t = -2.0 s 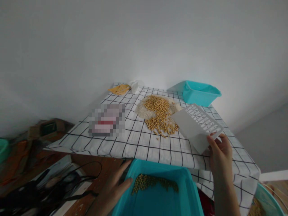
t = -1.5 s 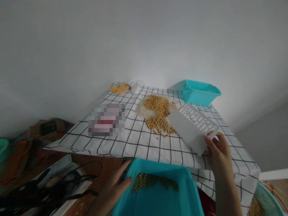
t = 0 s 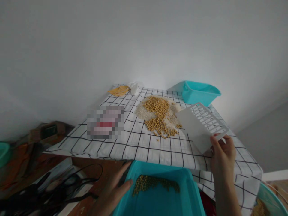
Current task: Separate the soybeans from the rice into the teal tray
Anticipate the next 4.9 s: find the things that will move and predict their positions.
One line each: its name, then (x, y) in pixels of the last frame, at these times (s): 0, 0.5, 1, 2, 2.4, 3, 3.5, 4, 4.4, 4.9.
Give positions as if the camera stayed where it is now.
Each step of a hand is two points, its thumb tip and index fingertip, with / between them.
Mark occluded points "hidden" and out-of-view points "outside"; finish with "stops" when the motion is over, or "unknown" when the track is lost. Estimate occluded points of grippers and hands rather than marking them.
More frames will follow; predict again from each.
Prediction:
white slotted plastic scraper: (202, 126) (196, 127) (195, 129) (194, 128) (197, 128) (194, 129) (196, 129) (193, 129) (198, 124) (190, 130)
left hand: (128, 176)/(131, 162) (132, 177)/(133, 161) (129, 178)/(131, 162) (129, 181)/(131, 163) (131, 180)/(135, 162) stops
right hand: (212, 136)/(217, 136) (206, 137)/(210, 136) (207, 138)/(210, 136) (207, 138)/(210, 136) (210, 137)/(214, 136) (207, 139)/(211, 137) (209, 138)/(213, 137) (207, 139)/(210, 138) (212, 138)/(218, 137) (208, 139)/(211, 137)

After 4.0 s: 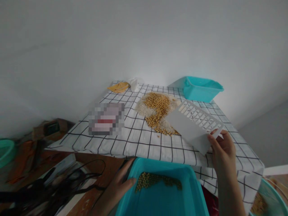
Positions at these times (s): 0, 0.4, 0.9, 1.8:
white slotted plastic scraper: (194, 125) (200, 121) (192, 126) (192, 127)
right hand: (209, 136)/(213, 135) (215, 134)/(221, 133) (210, 136)/(213, 133) (210, 136)/(213, 133)

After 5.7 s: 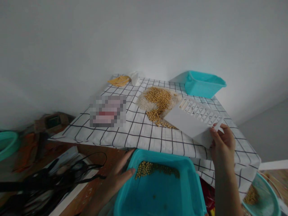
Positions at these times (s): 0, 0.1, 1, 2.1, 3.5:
white slotted plastic scraper: (194, 121) (197, 118) (192, 111) (200, 111) (176, 114)
right hand: (212, 128)/(216, 126) (215, 128)/(218, 126) (206, 116)/(210, 114) (204, 114)/(202, 109) (184, 120)/(180, 118)

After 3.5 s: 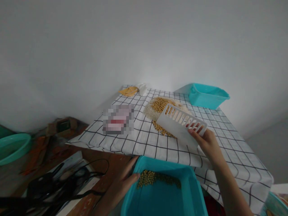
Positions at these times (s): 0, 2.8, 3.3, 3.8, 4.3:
white slotted plastic scraper: (181, 125) (185, 138) (183, 141) (196, 134) (192, 135)
right hand: (189, 130)/(186, 128) (196, 141)/(193, 138) (195, 143)/(193, 142) (209, 135)/(208, 132) (204, 135)/(204, 134)

